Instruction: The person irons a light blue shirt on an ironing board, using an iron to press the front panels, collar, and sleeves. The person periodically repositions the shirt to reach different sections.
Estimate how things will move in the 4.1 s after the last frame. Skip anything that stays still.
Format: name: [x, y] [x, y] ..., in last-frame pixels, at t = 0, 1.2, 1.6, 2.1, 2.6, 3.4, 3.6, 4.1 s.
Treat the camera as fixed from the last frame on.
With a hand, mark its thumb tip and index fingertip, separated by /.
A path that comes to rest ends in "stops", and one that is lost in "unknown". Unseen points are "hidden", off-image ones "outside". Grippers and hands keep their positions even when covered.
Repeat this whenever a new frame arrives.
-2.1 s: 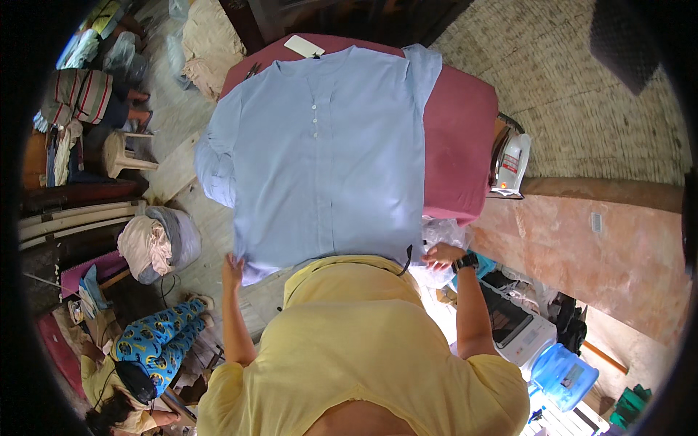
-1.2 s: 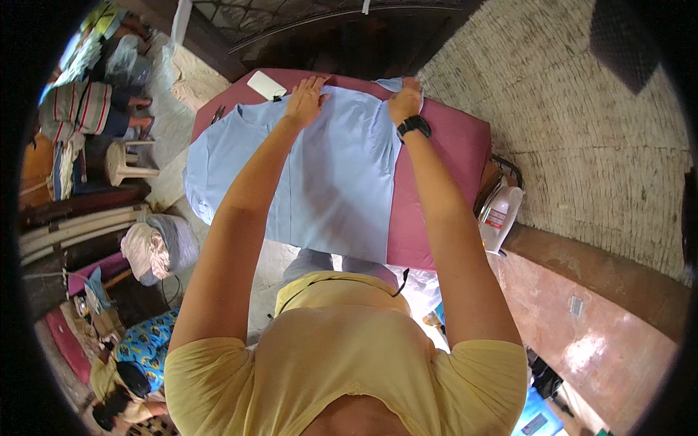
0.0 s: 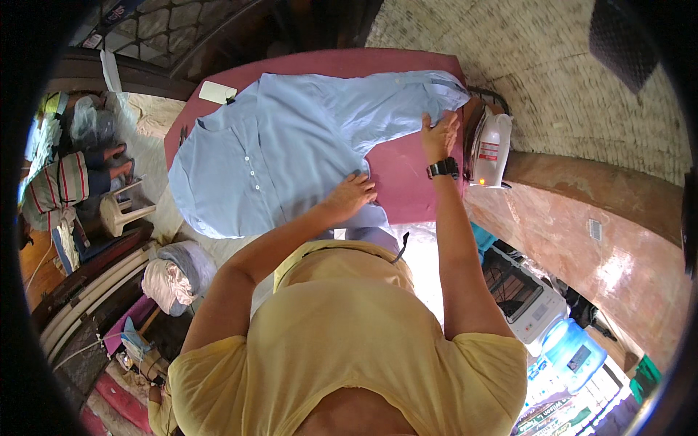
white clothes iron: [490, 149] [490, 149] [490, 149] [490, 149] [490, 149] [490, 149] [492, 146] [396, 117]
left hand: [364, 202]/[369, 200] [373, 108]/[380, 90] [394, 132]/[399, 107] [405, 133]/[409, 104] [386, 109]/[390, 90] [404, 131]/[408, 100] [403, 122]/[406, 99] [313, 80]/[300, 70]
right hand: [435, 120]/[446, 112] [386, 116]/[398, 94] [473, 132]/[498, 127] [438, 122]/[445, 126] [399, 112]/[404, 101] [463, 122]/[484, 128] [495, 129]/[509, 140] [384, 111]/[411, 102]

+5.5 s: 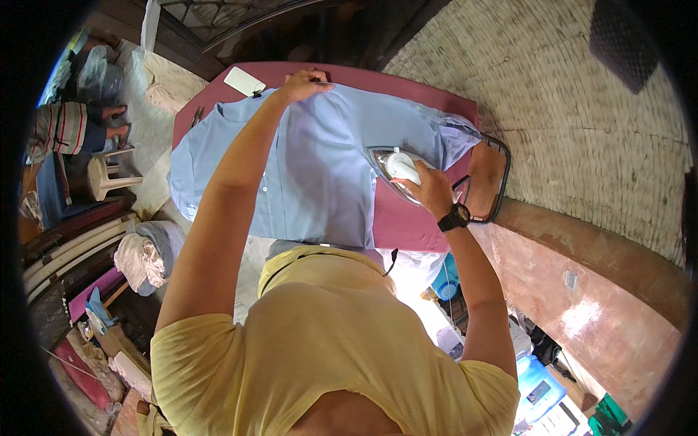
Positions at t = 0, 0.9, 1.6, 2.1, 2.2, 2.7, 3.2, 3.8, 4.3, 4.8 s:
white clothes iron: [401, 173] [357, 102] [410, 131] [400, 129] [382, 119] [392, 157] [400, 115] [362, 117] [359, 103] [431, 166]
left hand: [330, 89]/[320, 90] [316, 66]/[313, 71] [333, 90]/[321, 87] [324, 79]/[318, 80] [322, 75]/[317, 77] [326, 69]/[317, 69] [325, 69]/[318, 75] [323, 67]/[320, 72] [325, 63]/[318, 69] [333, 89]/[323, 86]
right hand: [395, 176]/[411, 162] [346, 89]/[371, 91] [403, 116]/[425, 126] [390, 112]/[413, 116] [371, 111]/[397, 110] [382, 155]/[400, 145] [389, 96]/[412, 103] [353, 107]/[377, 104] [346, 88]/[372, 89] [424, 152]/[442, 158]

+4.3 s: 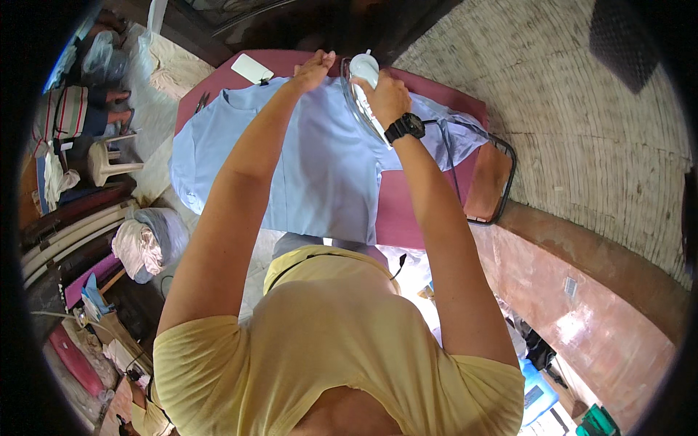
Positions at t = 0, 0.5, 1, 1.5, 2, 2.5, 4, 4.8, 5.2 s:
light blue shirt: [305, 160] [301, 156] [299, 155] [298, 161] [297, 163] [299, 164] [308, 156] [293, 167] [293, 164]
white clothes iron: [366, 96] [438, 163] [421, 130] [372, 100] [359, 100] [374, 117] [474, 214] [493, 192] [486, 208]
left hand: [331, 54]/[323, 61] [339, 81]/[328, 78] [330, 67]/[322, 72] [322, 82]/[312, 72] [306, 82]/[303, 73] [313, 76]/[308, 70] [344, 98]/[343, 84] [335, 207]/[334, 194] [336, 168]/[331, 154]
right hand: [353, 80]/[379, 83] [430, 148]/[448, 155] [404, 117]/[426, 121] [359, 91]/[384, 89] [351, 95]/[376, 88] [364, 109]/[386, 104] [471, 193]/[483, 186] [497, 168]/[515, 176] [446, 123]/[465, 109]

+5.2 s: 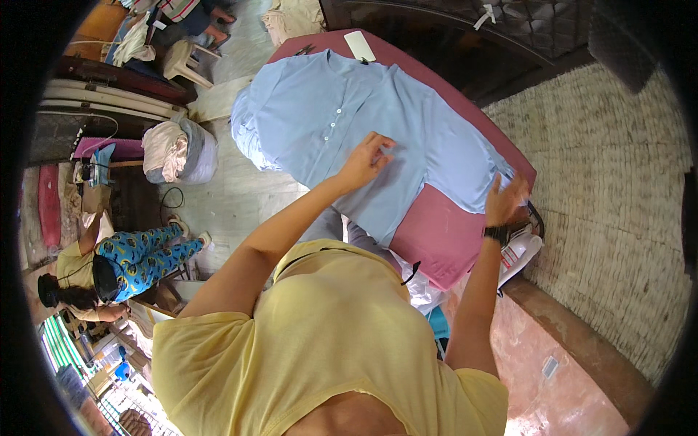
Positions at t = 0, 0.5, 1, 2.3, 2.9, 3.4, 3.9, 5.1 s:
light blue shirt: [358, 136] [339, 133] [286, 145] [135, 216] [251, 139] [235, 74] [301, 67] [361, 140]
left hand: [391, 158]/[394, 145] [409, 157]/[393, 143] [251, 197]/[266, 173] [89, 201]/[88, 201] [47, 157]/[46, 152] unknown
right hand: [498, 173]/[519, 168] [399, 196]/[404, 189] [367, 89]/[363, 76] [216, 214]/[222, 202] [411, 192]/[422, 162] [473, 5]/outside [545, 88]/[539, 60] [506, 161]/[511, 161]

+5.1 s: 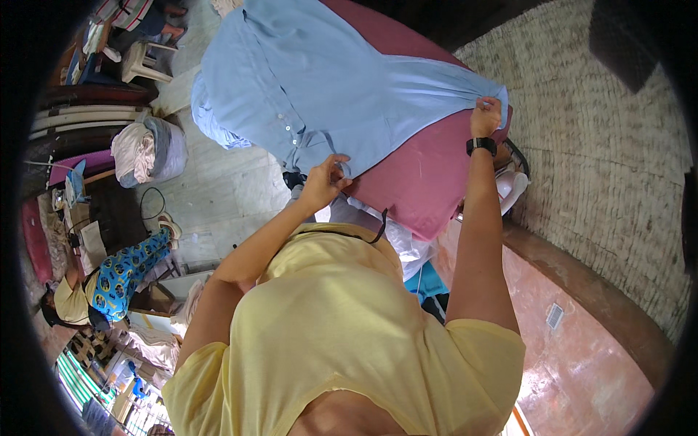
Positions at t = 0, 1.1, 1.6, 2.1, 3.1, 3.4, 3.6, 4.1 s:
light blue shirt: [316, 93] [325, 86] [323, 80] [327, 88] [316, 76] [313, 76] [307, 73] [300, 79]
white clothes iron: [509, 190] [509, 190] [509, 190] [509, 190] [500, 190] [488, 134] [434, 91] [427, 62]
left hand: [350, 181]/[347, 169] [396, 167]/[402, 158] [436, 61]/[436, 57] [423, 51]/[433, 51] [431, 125]/[448, 112] [387, 58]/[388, 48] [392, 70]/[391, 57] [383, 61]/[378, 52]
right hand: [478, 100]/[483, 99] [438, 122]/[447, 111] [414, 117]/[433, 107] [409, 98]/[429, 86] [509, 190]/[509, 206] [492, 136]/[497, 146] [435, 87]/[450, 107] [426, 53]/[445, 74]

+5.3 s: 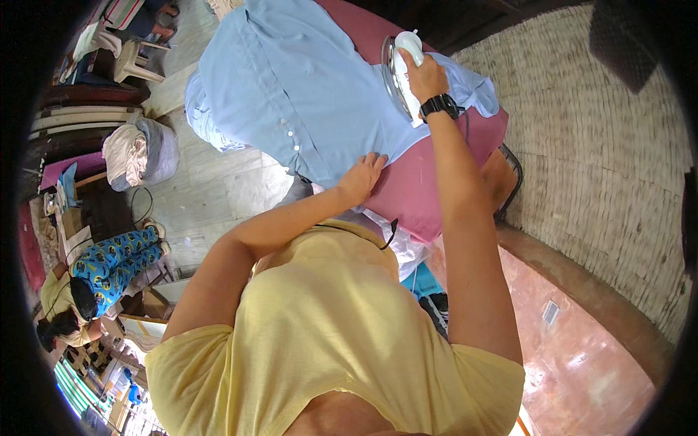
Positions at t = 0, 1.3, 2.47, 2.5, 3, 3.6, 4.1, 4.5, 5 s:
white clothes iron: [407, 78] [403, 89] [439, 92] [439, 94] [423, 107] [400, 74] [423, 149] [426, 95] [405, 71]
left hand: [369, 183]/[382, 158] [355, 67]/[358, 60] [384, 75]/[373, 68] [384, 75]/[373, 68] [384, 72]/[372, 67] [364, 50]/[368, 50] [367, 46]/[365, 47] stops
right hand: [398, 50]/[418, 65] [397, 76]/[416, 84] [441, 76]/[448, 94] [441, 76]/[449, 93] [421, 89]/[433, 105] [399, 55]/[416, 70] [420, 143]/[437, 147] [429, 79]/[445, 92] [400, 54]/[417, 66]

